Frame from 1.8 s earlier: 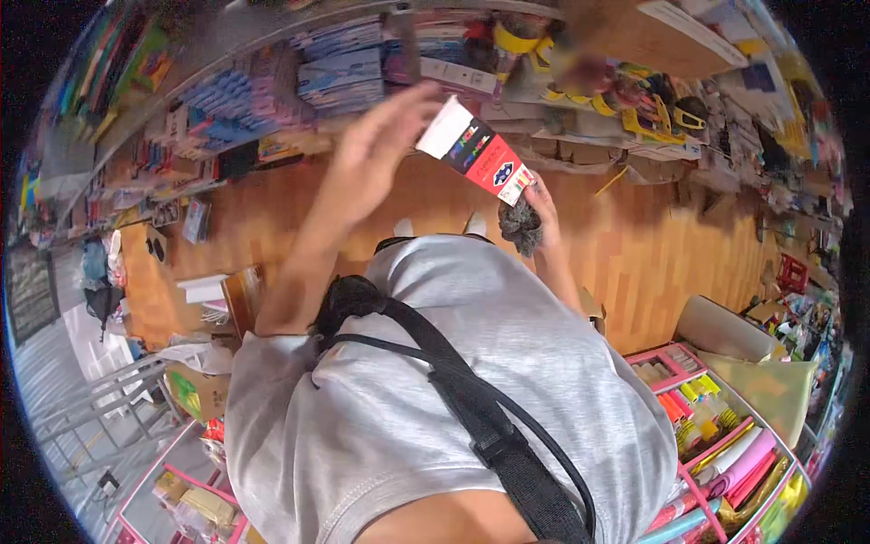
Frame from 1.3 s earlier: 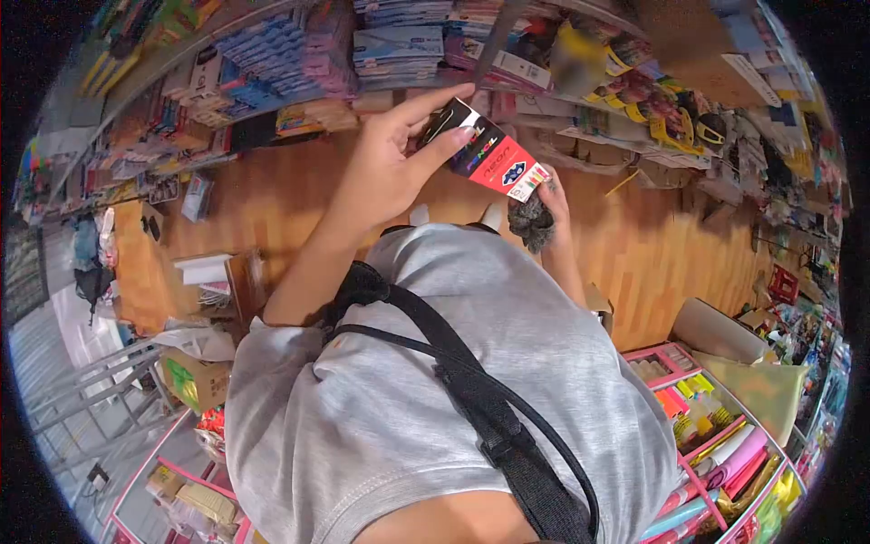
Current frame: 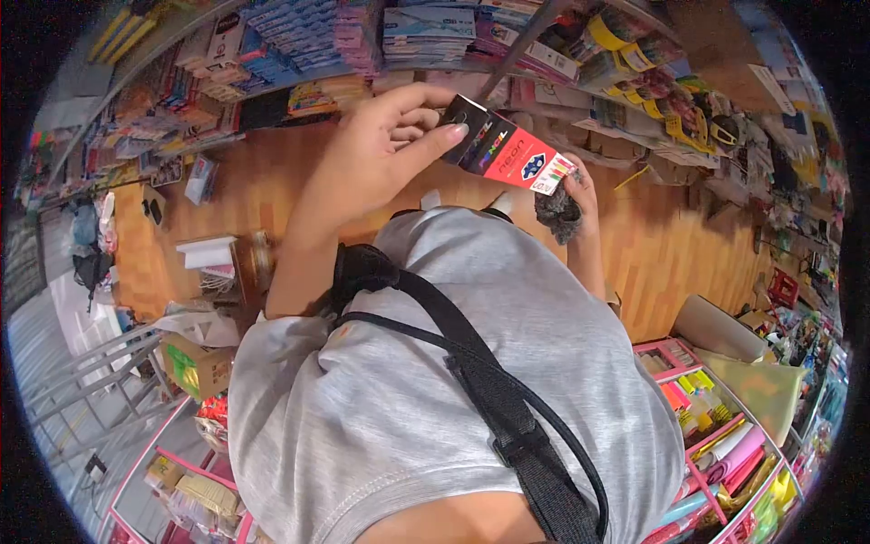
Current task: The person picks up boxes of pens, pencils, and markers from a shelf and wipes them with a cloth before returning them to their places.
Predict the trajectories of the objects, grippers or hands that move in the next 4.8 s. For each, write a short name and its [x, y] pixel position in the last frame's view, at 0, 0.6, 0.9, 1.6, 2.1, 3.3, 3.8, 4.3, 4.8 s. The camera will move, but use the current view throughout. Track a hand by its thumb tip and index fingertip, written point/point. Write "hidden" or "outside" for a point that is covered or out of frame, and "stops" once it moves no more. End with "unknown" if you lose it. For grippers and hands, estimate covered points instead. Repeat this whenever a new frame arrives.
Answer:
red and black pencil box: [510, 151] [518, 156] [514, 155] [518, 163] [497, 133] [539, 174] [577, 175] [591, 156] [613, 138]
grey cloth: [556, 212] [562, 216] [564, 217] [572, 219] [569, 189] [585, 245] [591, 253] [591, 248] [622, 225]
left hand: [457, 134]/[461, 106] [470, 136]/[478, 102] [462, 137]/[460, 101] [471, 161]/[458, 129] [420, 114]/[420, 102] [660, 457]/[675, 428] [656, 488]/[666, 456] [718, 476]/[725, 453] [664, 373]/[654, 345]
right hand: [567, 177]/[557, 156] [574, 182]/[560, 159] [574, 185]/[560, 159] [579, 190]/[568, 164] [564, 156]/[556, 134] [596, 215]/[584, 189] [607, 222]/[594, 199] [602, 207]/[585, 181] [637, 201]/[621, 173]

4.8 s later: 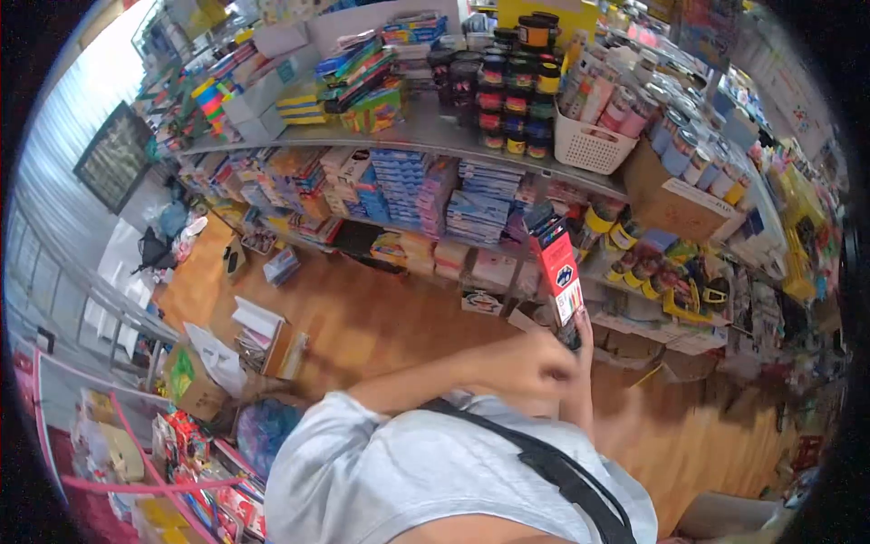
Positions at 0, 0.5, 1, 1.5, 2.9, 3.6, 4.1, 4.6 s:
red and black pencil box: [559, 269] [429, 280] [495, 296] [500, 316] [349, 61] hidden hidden hidden
grey cloth: [568, 337] [509, 346] [499, 308] [526, 288] [455, 203] [541, 263] [633, 326] [645, 309]
purple and white box: [555, 245] [555, 245] [555, 245] [555, 245] [555, 245] [555, 245] [547, 254] [631, 305]
left hand: [571, 399]/[565, 385] [432, 271]/[439, 269] [478, 277]/[500, 272] [507, 288]/[500, 300] [352, 30]/[344, 28] [476, 190]/[490, 175] [542, 250]/[543, 241] [638, 294]/[636, 300]
right hand: [577, 313]/[569, 298] [502, 309]/[501, 301] [490, 300]/[504, 264] [519, 281]/[520, 277] [456, 189]/[460, 183] [551, 249]/[551, 245] [645, 311]/[641, 306] [648, 305]/[655, 297]

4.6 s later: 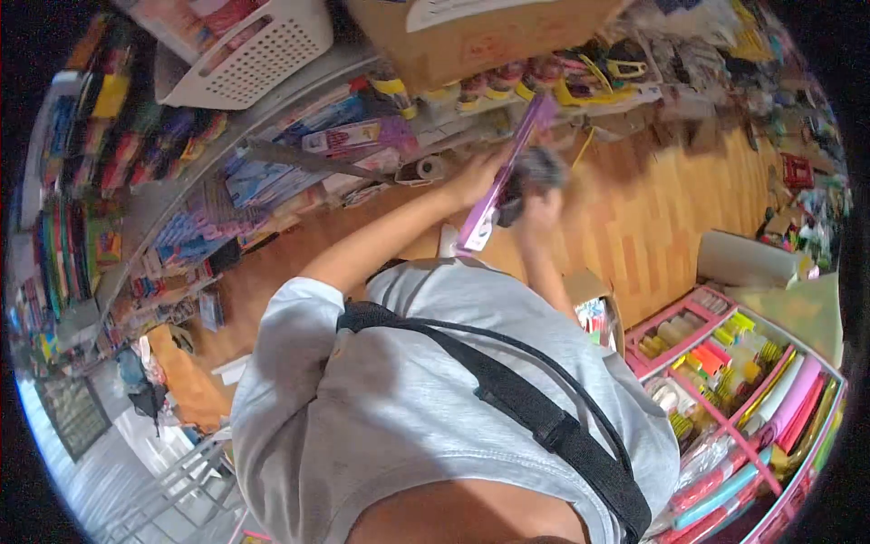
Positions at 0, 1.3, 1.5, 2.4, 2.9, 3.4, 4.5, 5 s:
grey cloth: [527, 184] [508, 227] [580, 249] [563, 317] [567, 317] [566, 282] [545, 269] [514, 256]
purple and white box: [506, 174] [516, 175] [506, 192] [506, 264] [509, 256] [507, 227] [496, 210] [477, 212]
left hand: [506, 157]/[511, 153] [511, 201]/[523, 164] [485, 245]/[490, 166] [485, 290]/[543, 291] [489, 279]/[525, 264] [493, 245]/[525, 203] [495, 234]/[503, 203] [478, 222]/[488, 188]
right hand: [529, 177]/[536, 154] [517, 213]/[519, 178] [616, 216]/[626, 173] [556, 285]/[553, 257] [553, 305]/[558, 253] [562, 247]/[549, 218] [537, 248]/[541, 218] [503, 263]/[497, 217]

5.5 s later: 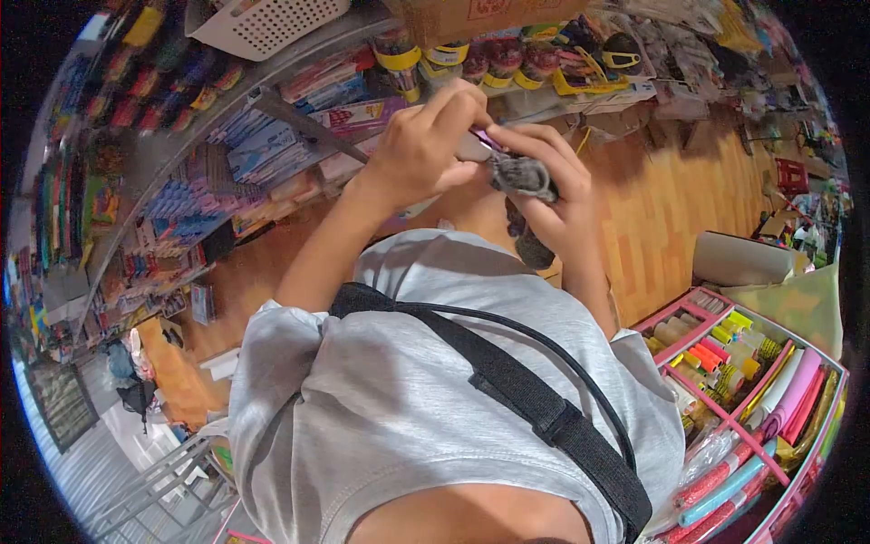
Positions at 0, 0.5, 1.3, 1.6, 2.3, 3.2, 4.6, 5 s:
grey cloth: [523, 184] [574, 178] [538, 138] [519, 131] [538, 181] [578, 176] [590, 195] [582, 205]
purple and white box: [473, 146] [468, 138] [470, 142] [470, 145] [476, 144] [512, 125] [483, 161] [477, 164]
left hand: [478, 165]/[482, 114] [497, 155]/[477, 80] [480, 170]/[480, 92] [474, 155]/[485, 100] [487, 176]/[482, 99] [497, 141]/[498, 95] [514, 150]/[503, 84] [514, 151]/[478, 73]
right hand: [508, 186]/[497, 130] [610, 144]/[573, 71] [498, 138]/[500, 113] [497, 134]/[500, 112] [519, 119]/[520, 113] [561, 85]/[566, 83] [573, 99]/[574, 89] [563, 104]/[563, 95]

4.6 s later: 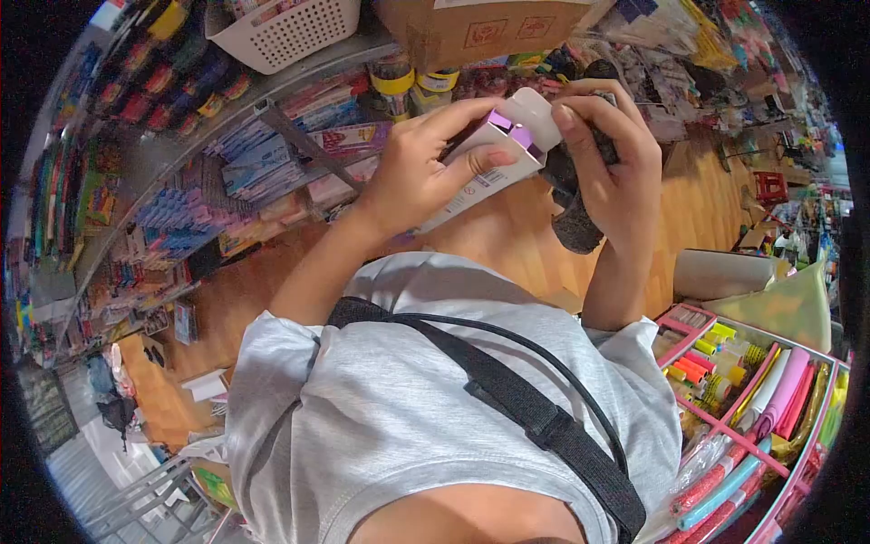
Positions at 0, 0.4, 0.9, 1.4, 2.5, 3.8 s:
grey cloth: [574, 197] [568, 206] [556, 210] [563, 219] [548, 199] [529, 184]
purple and white box: [480, 170] [476, 171] [471, 170] [481, 167] [469, 166] [461, 162]
left hand: [507, 161]/[498, 104] [507, 161]/[479, 92] [504, 159]/[467, 91] [501, 181]/[480, 113] [497, 157]/[487, 96] [489, 144]/[484, 98]
right hand: [558, 115]/[559, 107] [550, 119]/[550, 112] [521, 150]/[522, 118] [538, 142]/[528, 132] [528, 133]/[522, 105] [507, 132]/[518, 115]

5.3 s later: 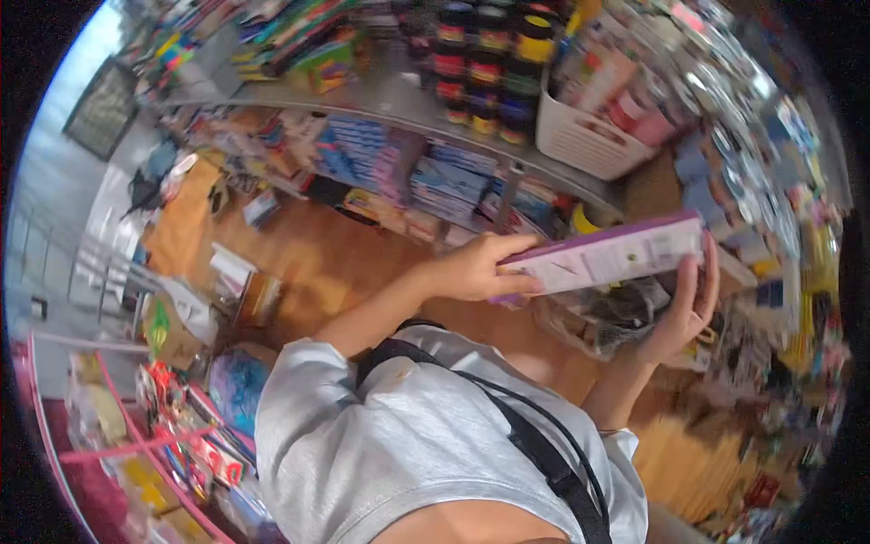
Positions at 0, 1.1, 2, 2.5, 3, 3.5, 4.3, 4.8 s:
grey cloth: [636, 306] [453, 238] [583, 400] [588, 442] [652, 437] [660, 453] [487, 259] [526, 286]
purple and white box: [602, 256] outside hidden hidden hidden hidden hidden hidden
purple and white box: hidden hidden [526, 236] [557, 279] [633, 419] [629, 430] [461, 246] [492, 304]
left hand: [530, 295]/[546, 250] outside [526, 251]/[530, 243] [562, 306]/[582, 298] [653, 410]/[646, 414] [627, 422]/[628, 423] [452, 281]/[479, 242] [512, 257]/[537, 274]
right hand: [690, 258]/[702, 235] [487, 185]/[487, 177] [618, 375]/[610, 359] [615, 430]/[610, 415] [647, 430]/[669, 438] [667, 481]/[685, 459] [454, 275]/[479, 258] [513, 299]/[526, 273]

